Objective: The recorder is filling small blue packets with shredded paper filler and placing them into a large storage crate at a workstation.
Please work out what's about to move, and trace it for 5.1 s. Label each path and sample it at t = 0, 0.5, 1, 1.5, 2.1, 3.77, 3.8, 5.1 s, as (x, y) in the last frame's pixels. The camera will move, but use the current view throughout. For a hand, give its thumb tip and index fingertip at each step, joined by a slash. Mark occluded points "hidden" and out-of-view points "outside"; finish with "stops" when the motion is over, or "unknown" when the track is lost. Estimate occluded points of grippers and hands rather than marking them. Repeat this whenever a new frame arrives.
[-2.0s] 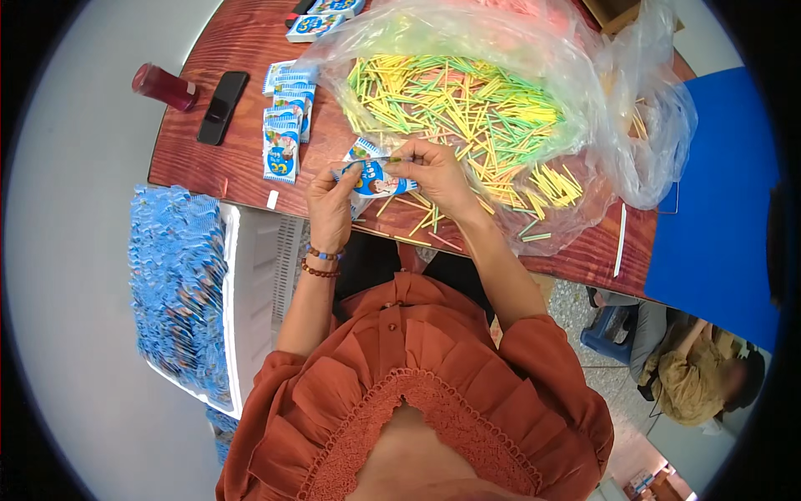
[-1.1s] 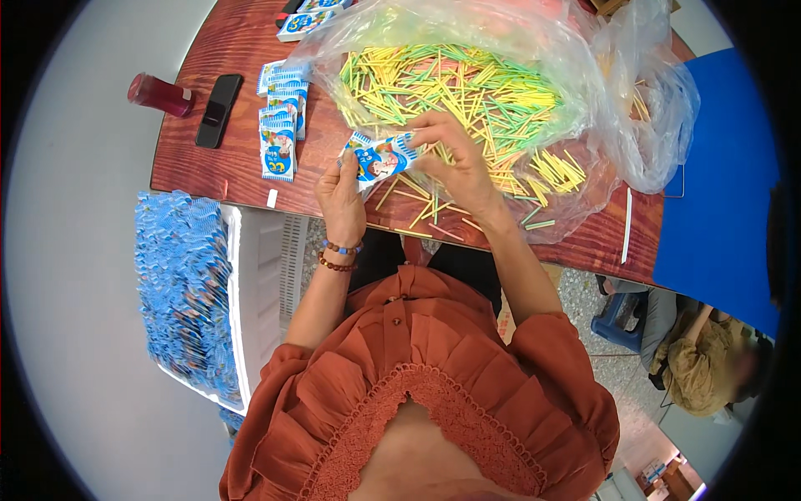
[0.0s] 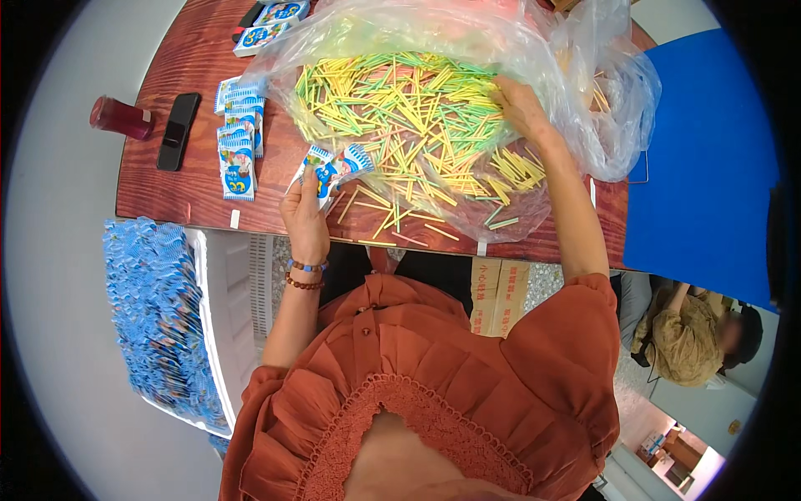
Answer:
small blue printed packet: (338, 172) (330, 168) (349, 148) (334, 151) (273, 144) (238, 181) stops
small blue printed packet: (312, 167) (312, 167) (312, 167) (312, 167) (312, 167) (311, 174) (311, 173) (335, 168)
bunch of yellow and green sticks: (497, 90) (500, 72) (421, 102) (373, 124) hidden hidden hidden hidden
left hand: (307, 173)/(323, 172) (300, 168)/(318, 174) (314, 151)/(338, 156) (302, 153)/(322, 149) (253, 159)/(268, 131) (298, 168)/(298, 164) (298, 167)/(299, 164) (305, 165)/(314, 173)
right hand: (491, 95)/(497, 89) (498, 76)/(495, 73) (434, 91)/(417, 81) (369, 123)/(350, 107) (290, 148)/(293, 132) (334, 159)/(334, 159) (336, 159)/(336, 161) (487, 101)/(486, 95)

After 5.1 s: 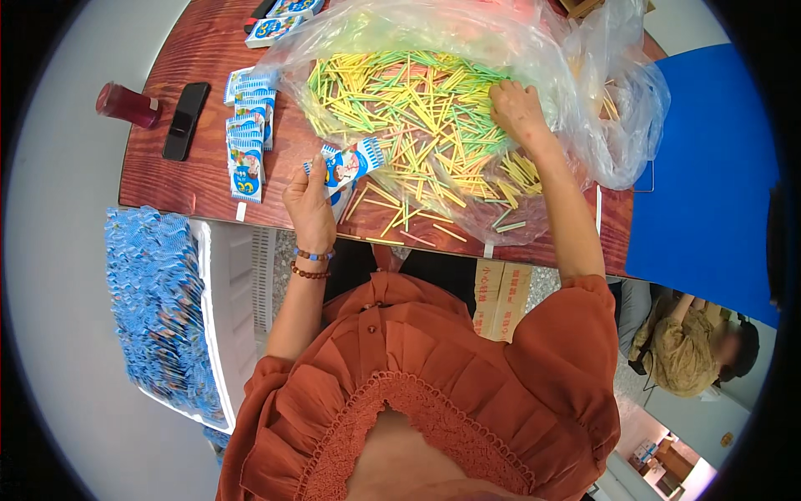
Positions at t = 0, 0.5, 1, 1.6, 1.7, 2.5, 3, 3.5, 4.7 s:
small blue printed packet: (347, 164) (340, 164) (363, 147) (335, 141) (314, 146) (253, 185) stops
small blue printed packet: (335, 192) (335, 192) (335, 192) (335, 192) (335, 192) (335, 192) (319, 182) (316, 185) (362, 173)
bunch of yellow and green sticks: (497, 90) (508, 82) (452, 89) (356, 116) hidden hidden hidden hidden hidden
left hand: (316, 160)/(325, 167) (312, 159)/(324, 164) (330, 142)/(348, 146) (306, 143)/(325, 133) (298, 144)/(314, 131) (295, 199)/(280, 195) (316, 189)/(301, 191) (310, 175)/(311, 173) (330, 162)/(345, 169)
right hand: (499, 104)/(498, 98) (504, 87)/(502, 83) (455, 81)/(447, 72) (361, 116)/(349, 88) (336, 123)/(332, 88) (277, 147)/(280, 134) (340, 154)/(340, 141) (345, 164)/(344, 163) (509, 98)/(511, 91)

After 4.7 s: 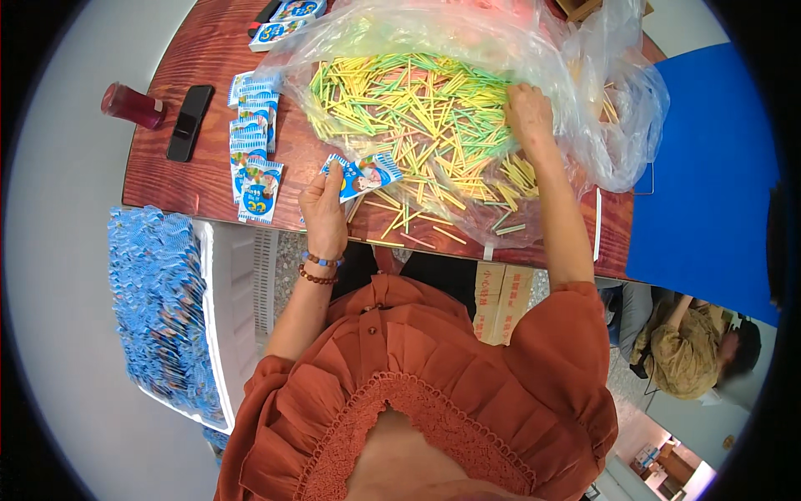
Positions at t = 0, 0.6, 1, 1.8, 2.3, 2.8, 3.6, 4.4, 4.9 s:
small blue printed packet: (362, 174) (359, 175) (352, 173) (341, 152) (343, 155) (347, 153) (327, 155) (244, 194) (252, 188)
small blue printed packet: (347, 204) (347, 204) (347, 204) (347, 204) (347, 204) (347, 204) (347, 204) (347, 204) (324, 196)
bunch of yellow and green sticks: hidden hidden (511, 88) (404, 111) (406, 119) (395, 125) hidden hidden hidden
left hand: (331, 164)/(346, 171) (333, 165)/(347, 165) (325, 167)/(338, 168) (319, 145)/(339, 150) (321, 148)/(344, 144) (328, 144)/(349, 142) (311, 147)/(333, 142) (235, 213)/(218, 210) (280, 193)/(240, 186)
right hand: (509, 100)/(510, 93) (519, 99)/(519, 94) (508, 91)/(516, 91) (399, 102)/(391, 92) (394, 114)/(400, 106) (389, 123)/(380, 109) (344, 122)/(352, 94) (268, 170)/(271, 176) (351, 169)/(361, 149)

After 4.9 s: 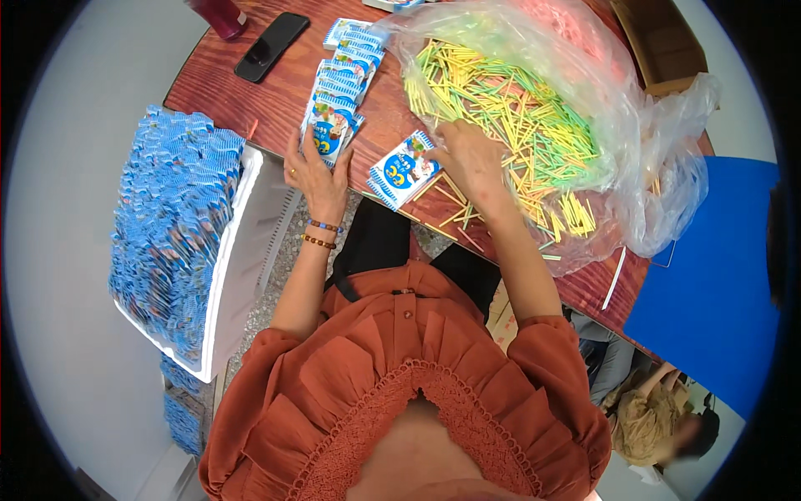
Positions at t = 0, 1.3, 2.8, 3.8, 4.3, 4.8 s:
small blue printed packet: (405, 168) (429, 168) (447, 204) (442, 203) (434, 193) (435, 195)
left hand: (349, 149)/(310, 127) (397, 156)/(400, 156) (401, 178)/(416, 177) (414, 172)/(427, 178) (403, 167)/(419, 169) (405, 170)/(420, 171)
right hand: (431, 153)/(445, 138) (450, 160)/(454, 162) (452, 228)/(458, 203) (569, 151)/(570, 138) (564, 146)/(568, 141) (570, 137)/(567, 127)

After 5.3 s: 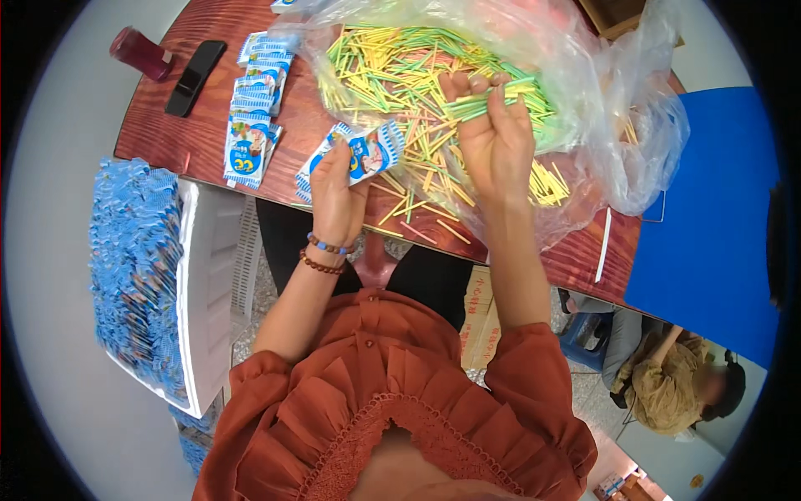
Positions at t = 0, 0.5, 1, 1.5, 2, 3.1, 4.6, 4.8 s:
small blue printed packet: (368, 154) (359, 157) (366, 151) (369, 149) (368, 147) (379, 112) (241, 153) (241, 153)
bunch of yellow and green sticks: (491, 99) (455, 122) (439, 138) (427, 136) (436, 132) hidden hidden hidden
left hand: (338, 144)/(359, 142) (330, 144)/(350, 144) (324, 147)/(346, 148) (327, 143)/(346, 147) (328, 140)/(348, 144) (345, 109)/(365, 96) (308, 175)/(284, 162) (326, 170)/(304, 167)
right hand: (497, 88)/(492, 80) (477, 114)/(479, 97) (447, 130)/(442, 115) (422, 127)/(417, 112) (449, 120)/(439, 110) (433, 75)/(402, 51) (364, 165)/(374, 156) (373, 185)/(382, 184)

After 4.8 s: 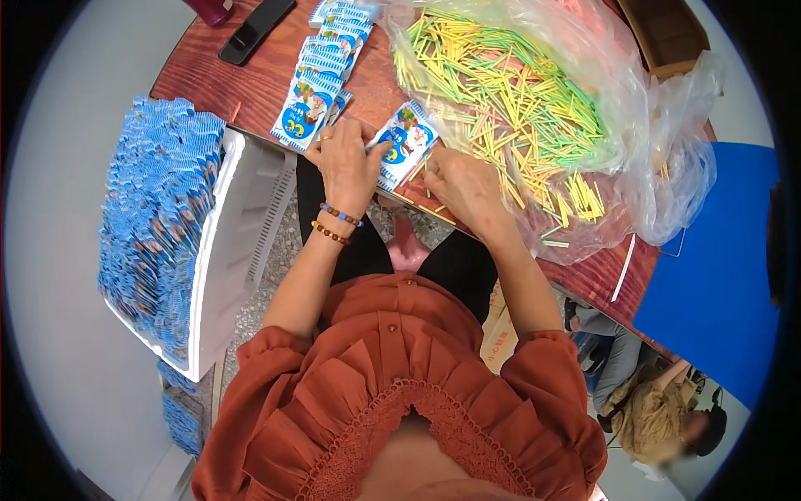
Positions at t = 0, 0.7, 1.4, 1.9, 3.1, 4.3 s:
small blue printed packet: (402, 143) (424, 158) (440, 154) (444, 142) (452, 161) (450, 163)
left hand: (388, 145)/(368, 138) (406, 140)/(405, 138) (405, 133)/(417, 136) (410, 127)/(427, 139) (428, 136)/(422, 169) (416, 136)/(426, 162)
right hand: (433, 170)/(441, 170) (466, 139)/(470, 128) (467, 151)/(460, 150) (487, 174)/(498, 142) (500, 168)/(501, 150) (585, 129)/(586, 122)

